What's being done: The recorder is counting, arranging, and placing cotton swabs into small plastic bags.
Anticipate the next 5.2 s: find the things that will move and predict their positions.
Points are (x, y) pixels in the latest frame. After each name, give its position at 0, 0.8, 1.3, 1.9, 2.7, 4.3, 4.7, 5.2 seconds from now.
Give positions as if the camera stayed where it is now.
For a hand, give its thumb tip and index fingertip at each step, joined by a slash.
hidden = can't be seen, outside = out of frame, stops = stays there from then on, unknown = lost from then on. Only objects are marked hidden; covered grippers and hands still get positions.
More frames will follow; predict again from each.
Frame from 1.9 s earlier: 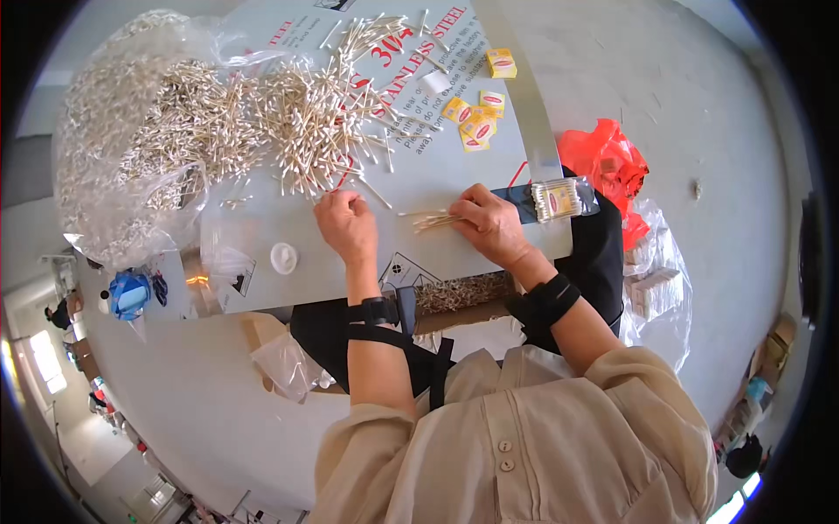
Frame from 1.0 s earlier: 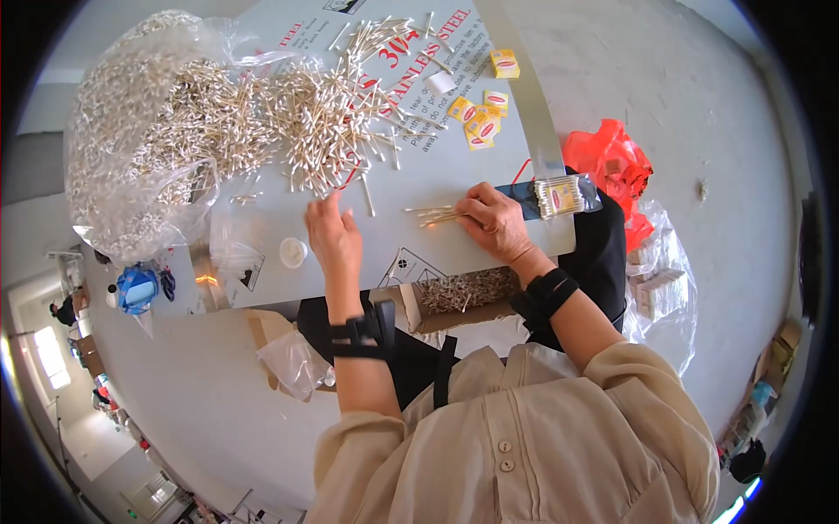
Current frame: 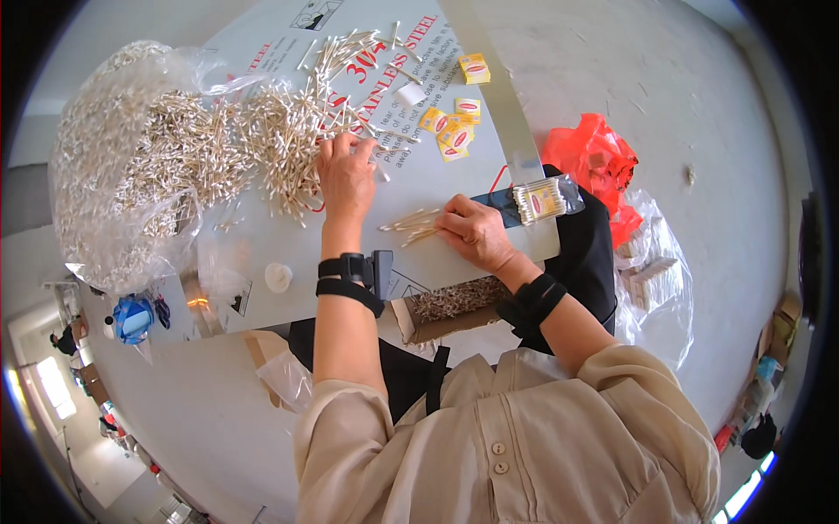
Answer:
small bunch of cotton swabs: (419, 225) (446, 224) (446, 222) (441, 219) (446, 220) (451, 211) (460, 208) (453, 220)
left hand: (364, 162)/(370, 150) (452, 237)/(422, 193) (449, 234)/(417, 189) (409, 211)/(385, 185) (413, 196)/(414, 191) (436, 247)/(436, 242) (447, 226)/(429, 190) (425, 219)/(395, 192)
right hand: (444, 232)/(444, 228) (467, 236)/(462, 223) (473, 219)/(472, 194) (451, 177)/(441, 158) (475, 187)/(459, 172) (467, 208)/(460, 192) (465, 209)/(457, 191) (451, 205)/(446, 184)

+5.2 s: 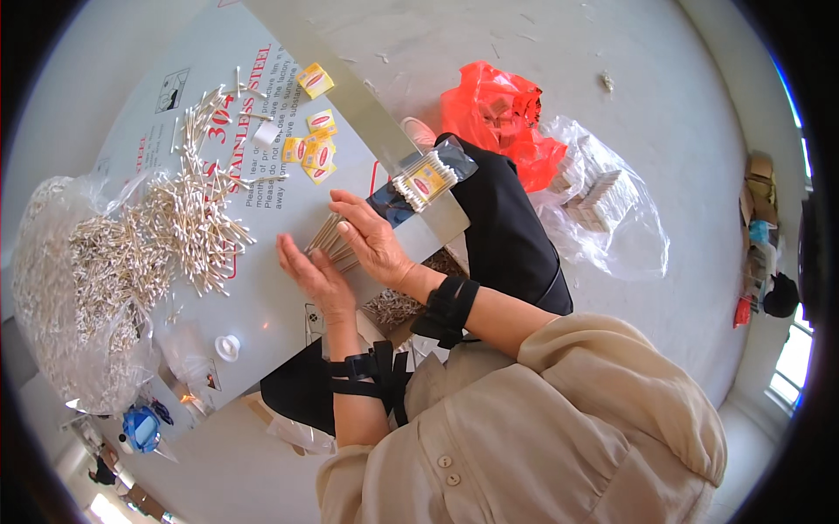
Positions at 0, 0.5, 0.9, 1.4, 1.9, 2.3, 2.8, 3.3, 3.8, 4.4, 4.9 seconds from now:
left hand: (325, 246)/(289, 232) (324, 236)/(294, 223) (413, 232)/(387, 194) (423, 227)/(388, 188) (399, 225)/(368, 189) (370, 204)/(376, 178) (386, 169)/(391, 169) (386, 171)/(389, 170) (382, 171)/(387, 171) (381, 174)/(386, 171) (375, 173)/(383, 170)
right hand: (340, 224)/(330, 205) (336, 227)/(328, 207) (464, 148)/(470, 147) (446, 152)/(451, 161) (444, 153)/(451, 164) (469, 172)/(467, 173) (428, 233)/(420, 216) (421, 243)/(412, 219) (430, 273)/(422, 239) (429, 264)/(428, 215) (426, 260)/(424, 216)

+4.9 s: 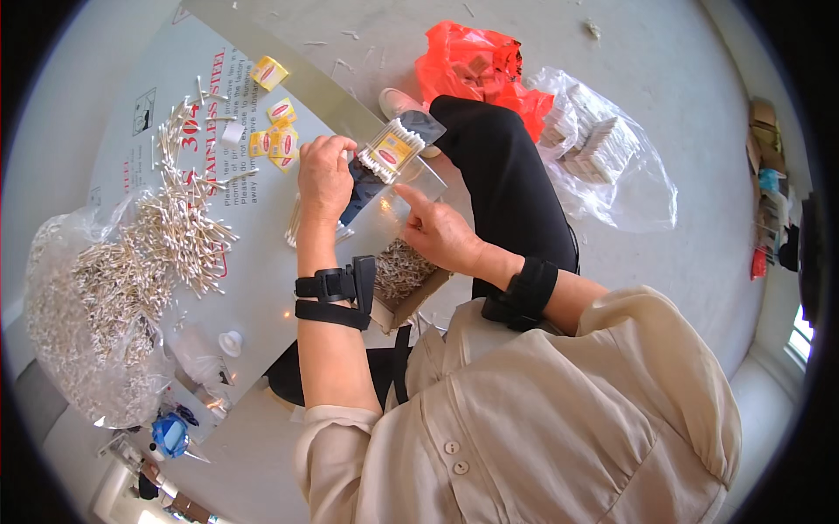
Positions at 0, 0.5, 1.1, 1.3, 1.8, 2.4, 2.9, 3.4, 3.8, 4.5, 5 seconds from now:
left hand: (344, 152)/(351, 147) (328, 170)/(333, 158) (340, 185)/(341, 176) (339, 185)/(340, 173) (331, 202)/(330, 185) (352, 242)/(348, 229) (364, 263)/(360, 251) (361, 272)/(357, 262) (367, 270)/(364, 259) (335, 264)/(333, 257) (334, 238)/(332, 228)
right hand: (409, 232)/(401, 187) (436, 130)/(447, 122) (418, 112)/(419, 120) (418, 111)/(419, 119) (435, 184)/(428, 161) (410, 215)/(398, 177) (418, 217)/(400, 174) (429, 224)/(405, 185) (427, 224)/(400, 182) (420, 227)/(403, 193) (437, 231)/(406, 191)

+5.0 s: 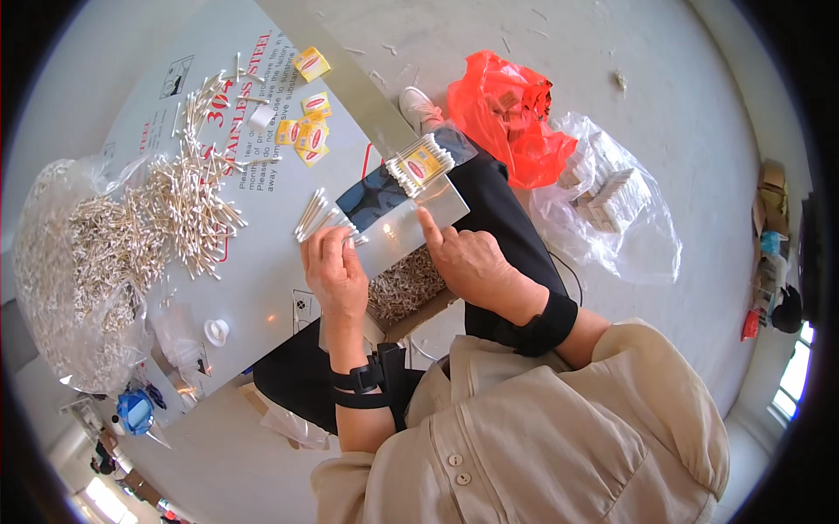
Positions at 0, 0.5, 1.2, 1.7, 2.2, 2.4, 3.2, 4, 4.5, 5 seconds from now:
small bunch of cotton swabs: (325, 219) (328, 223) (327, 222) (328, 225) (337, 221) (335, 219) (328, 226) (335, 230) (368, 204) (369, 201)
left hand: (347, 243)/(347, 232) (344, 253)/(343, 244) (332, 261)/(326, 248) (307, 251)/(285, 239) (321, 232)/(317, 230) (325, 227)/(324, 226) (315, 251)/(311, 246) (312, 231)/(293, 212) (342, 203)/(324, 180) (399, 244)/(360, 205)
right hand: (450, 254)/(427, 208) (451, 267)/(429, 221) (442, 256)/(440, 239) (365, 217)/(357, 191) (349, 197)/(344, 183) (354, 225)/(343, 211) (354, 225)/(344, 210) (351, 200)/(339, 179) (380, 175)/(366, 153) (378, 175)/(366, 155)

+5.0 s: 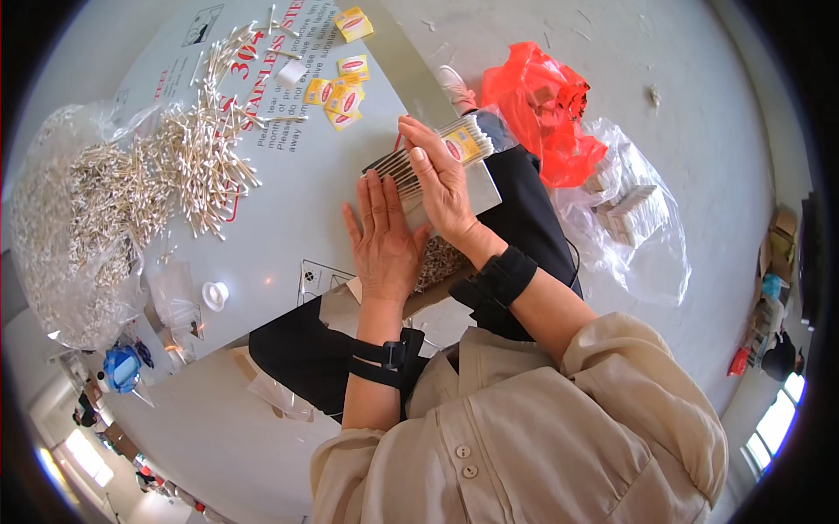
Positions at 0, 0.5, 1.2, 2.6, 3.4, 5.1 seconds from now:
small bunch of cotton swabs: (396, 176) (399, 174) (390, 178) (402, 173) (402, 174) (421, 181)
left hand: (419, 224)/(385, 178) (403, 196)/(373, 153) (340, 175)/(319, 150) unknown
right hand: (412, 150)/(400, 126) (412, 149)/(399, 128) (414, 143)/(401, 121) (434, 181)/(425, 172) (430, 172)/(418, 162) (329, 133)/(335, 125)

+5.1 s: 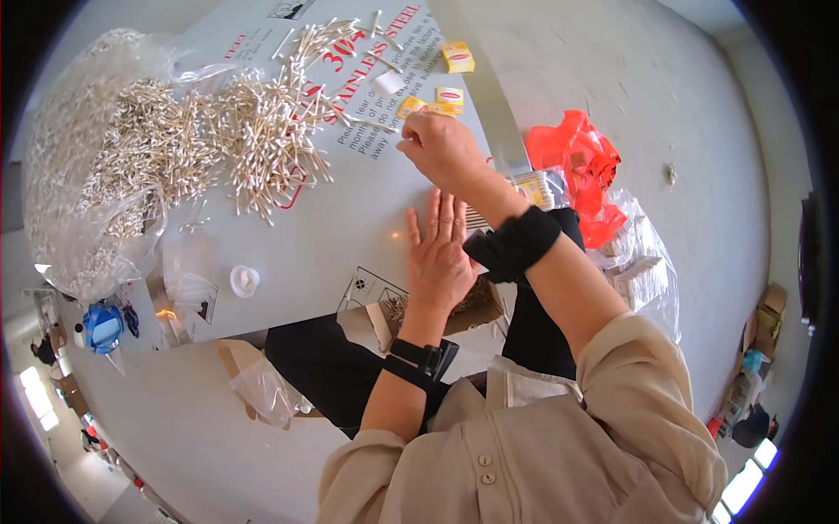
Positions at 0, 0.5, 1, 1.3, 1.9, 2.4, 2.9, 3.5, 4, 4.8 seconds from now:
single cotton swab: (380, 127) (399, 147) (438, 171) (437, 174) hidden hidden hidden hidden hidden hidden
left hand: (478, 247)/(455, 199) (485, 246)/(457, 192) (480, 246)/(449, 193) (480, 246)/(447, 194) (473, 243)/(442, 193) (441, 197)/(419, 164) (443, 233)/(449, 223) (453, 233)/(451, 222) (449, 193)/(427, 165) (482, 236)/(453, 189)
right hand: (406, 150)/(412, 144) (434, 144)/(429, 136) (484, 154)/(481, 147) (458, 166)/(462, 164) (486, 175)/(475, 159) (485, 184)/(476, 158) (494, 207)/(495, 184) (499, 198)/(496, 181) (478, 188)/(467, 162) (485, 227)/(477, 196)

